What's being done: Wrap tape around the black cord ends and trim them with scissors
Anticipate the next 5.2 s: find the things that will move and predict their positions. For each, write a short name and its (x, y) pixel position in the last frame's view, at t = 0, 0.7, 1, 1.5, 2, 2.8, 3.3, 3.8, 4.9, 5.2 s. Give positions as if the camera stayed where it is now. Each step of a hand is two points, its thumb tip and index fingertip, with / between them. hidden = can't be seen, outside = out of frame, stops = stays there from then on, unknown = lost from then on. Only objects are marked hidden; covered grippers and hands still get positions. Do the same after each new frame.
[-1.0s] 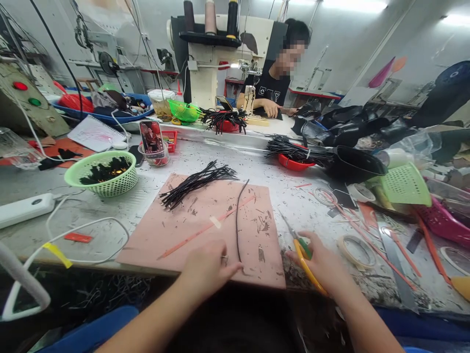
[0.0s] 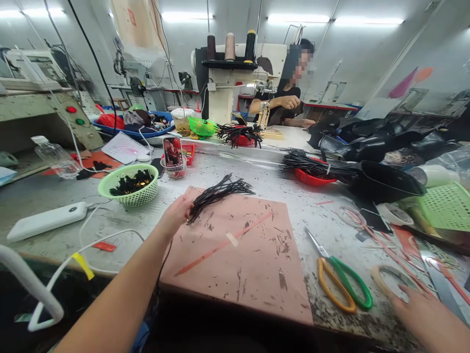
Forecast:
scissors with yellow and green handles: (334, 270) (298, 256) (252, 252) (283, 207) (280, 203) (282, 207) (302, 212) (333, 260) stops
roll of beige masking tape: (397, 285) (397, 285) (397, 285) (397, 285) (397, 285) (397, 285) (397, 285) hidden (311, 331) (310, 340)
black cord: hidden (225, 265) (227, 271) (221, 249) (224, 246) (230, 247) (227, 245) (266, 230) (282, 233) (281, 234)
left hand: (194, 201)/(193, 208) (221, 264)/(219, 262) (219, 272)/(222, 269) (176, 278)/(177, 278) (181, 274)/(181, 278) (178, 281)/(180, 287) (179, 281)/(177, 288) (243, 263)/(236, 263) (277, 268)/(267, 273) (276, 270)/(266, 275)
right hand: (387, 287)/(376, 285) (284, 264)/(288, 238) (234, 264)/(242, 235) (274, 214)/(279, 198) (273, 211)/(276, 196) (275, 216)/(279, 202) (293, 216)/(303, 205) (381, 268)/(371, 262) (281, 323)/(291, 329) (278, 330)/(285, 332)

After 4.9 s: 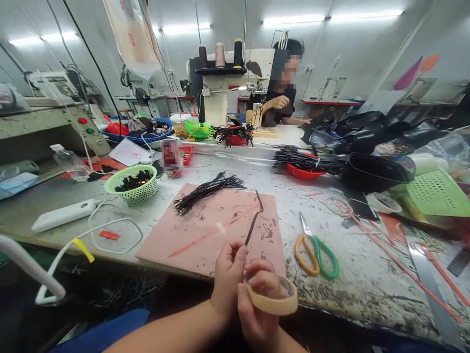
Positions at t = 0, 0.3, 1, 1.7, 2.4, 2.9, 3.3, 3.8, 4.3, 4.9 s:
roll of beige masking tape: (271, 292) (268, 298) (300, 280) (286, 269) (287, 269) (285, 264) (286, 265) (281, 259) (280, 258) (282, 271)
black cord: (256, 217) (255, 217) (256, 218) (260, 224) (259, 225) (273, 240) (273, 244) (275, 247) (270, 234) (255, 213)
left hand: (248, 245)/(243, 251) (246, 246)/(242, 252) (244, 247)/(240, 252) (248, 253)/(245, 257) (248, 254)/(247, 258) (250, 254)/(243, 259) (249, 255)/(243, 262) (248, 255)/(238, 264) (247, 255)/(240, 262) (245, 258)/(243, 271)
right hand: (245, 285)/(249, 287) (242, 290)/(244, 288) (257, 261)/(255, 264) (249, 256)/(255, 259) (251, 254)/(254, 255) (248, 255)/(247, 257) (248, 258)/(242, 259) (245, 256)/(247, 256) (244, 257)/(243, 260) (250, 261)/(244, 266)

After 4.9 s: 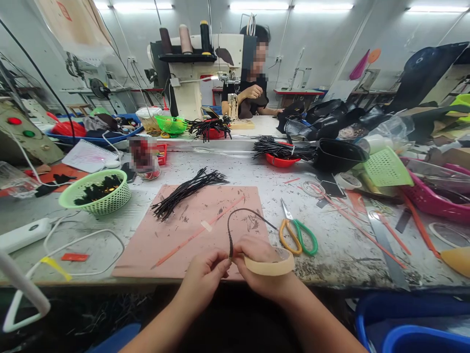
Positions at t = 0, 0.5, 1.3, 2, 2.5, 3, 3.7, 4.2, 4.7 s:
scissors with yellow and green handles: (294, 230) (294, 230) (288, 257) (220, 295) (177, 251) (186, 212) (229, 192) (238, 189) (237, 190)
roll of beige masking tape: (269, 263) (355, 239) (347, 251) stops
black cord: (239, 210) (241, 214) (238, 218) (231, 219) (194, 195) stops
black cord: hidden hidden hidden hidden hidden hidden (190, 240) (205, 241) (199, 239)
left hand: (233, 257)/(232, 270) (230, 253)/(224, 260) (216, 254)/(214, 254) (202, 255)/(200, 255) (163, 230)/(164, 229) (142, 237)/(145, 238) (153, 277)/(157, 272) unknown
right hand: (238, 259)/(233, 265) (324, 232)/(319, 226) (280, 260)/(277, 237) (229, 311)/(226, 296) (188, 260)/(190, 256) (200, 214)/(196, 206) (230, 202)/(236, 188) (246, 196)/(242, 186) (246, 196)/(242, 186)

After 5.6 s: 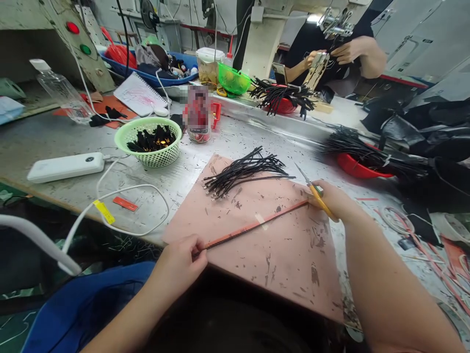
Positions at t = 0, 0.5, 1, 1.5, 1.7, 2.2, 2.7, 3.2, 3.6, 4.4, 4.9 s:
scissors with yellow and green handles: (315, 193) (364, 244) (387, 270) stops
roll of beige masking tape: (454, 319) (454, 305) (455, 292) (416, 339) (412, 341) outside outside outside outside outside outside
black cord: (255, 227) (262, 220) (337, 225) (350, 239) (353, 242) (337, 232) (361, 246) (336, 233) (350, 240) (390, 281) (369, 263)
left hand: (201, 253)/(203, 256) (224, 246)/(216, 246) (309, 253)/(292, 255) (328, 274)/(309, 272) (330, 276)/(313, 273) (315, 269)/(297, 264) (328, 281)/(316, 288) (329, 288)/(321, 290) (347, 294)/(323, 290) (356, 299)/(321, 300) (337, 280)/(321, 283)
right hand: (310, 199)/(309, 186) (350, 237)/(364, 235) (422, 295)/(414, 291) (352, 303)/(357, 297) (333, 294)/(355, 293) (337, 298)/(339, 305) (340, 295)/(338, 290) (340, 290)/(338, 290) (334, 290)/(314, 265) (333, 290)/(328, 286) (323, 277)/(319, 275)

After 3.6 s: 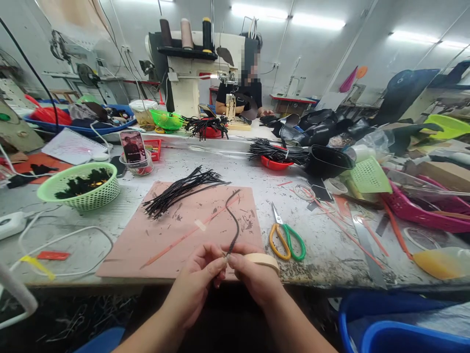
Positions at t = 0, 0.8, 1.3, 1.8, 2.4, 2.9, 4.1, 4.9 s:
scissors with yellow and green handles: (283, 234) (283, 234) (283, 234) (283, 234) (283, 234) (283, 234) (272, 286) (242, 300)
roll of beige masking tape: (261, 263) (262, 257) (258, 259) (260, 265) (257, 267) (289, 248) (334, 251) (334, 251)
black cord: (235, 220) (253, 237) (247, 231) (240, 235) (249, 234) (251, 215) (220, 215) (213, 215)
left hand: (228, 256)/(221, 262) (226, 255)/(219, 270) (224, 249)/(221, 258) (225, 267)/(215, 280) (219, 257)/(220, 272) (214, 248)/(209, 259) (215, 256)/(213, 267) (205, 256)/(202, 265)
right hand: (228, 258)/(223, 248) (224, 258)/(220, 257) (223, 253)/(225, 254) (221, 264)/(213, 266) (219, 257)/(216, 262) (267, 233)/(255, 227) (264, 299)/(254, 266) (238, 320)/(217, 286)

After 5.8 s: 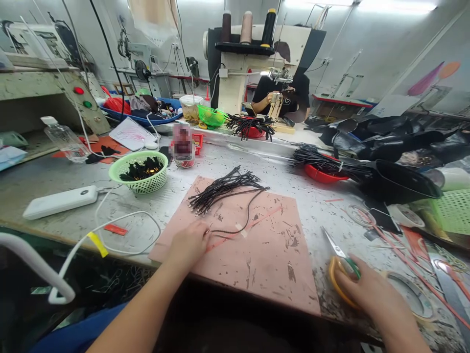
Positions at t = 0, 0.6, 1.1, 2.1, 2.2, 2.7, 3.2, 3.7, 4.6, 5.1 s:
scissors with yellow and green handles: (342, 263) (336, 258) (259, 250) (289, 199) (288, 199) (288, 200) (286, 202) (294, 206) (373, 266) (373, 266)
roll of beige masking tape: (408, 295) (408, 295) (408, 295) (408, 295) (408, 295) (408, 295) (408, 295) (408, 295) (398, 273) (354, 285)
black cord: (247, 216) (229, 193) hidden hidden hidden hidden hidden hidden hidden hidden
black cord: hidden hidden (235, 256) (232, 235) (232, 235) (238, 234) (239, 236) (237, 236) (297, 212) (327, 235)
left hand: (208, 231)/(210, 238) (182, 205)/(181, 215) (239, 258)/(237, 265) (192, 258)/(190, 258) (193, 259)/(191, 258) (192, 259)/(194, 263) (186, 265)/(191, 269) (187, 262)/(189, 268) (278, 244)/(282, 243) (316, 278)/(308, 280)
right hand: (336, 263)/(345, 255) (326, 257)/(335, 245) (242, 262)/(241, 229) (284, 204)/(284, 189) (284, 204)/(284, 190) (283, 206)/(286, 194) (284, 209)/(286, 195) (290, 209)/(296, 195) (388, 281)/(385, 279) (337, 273)/(341, 272)

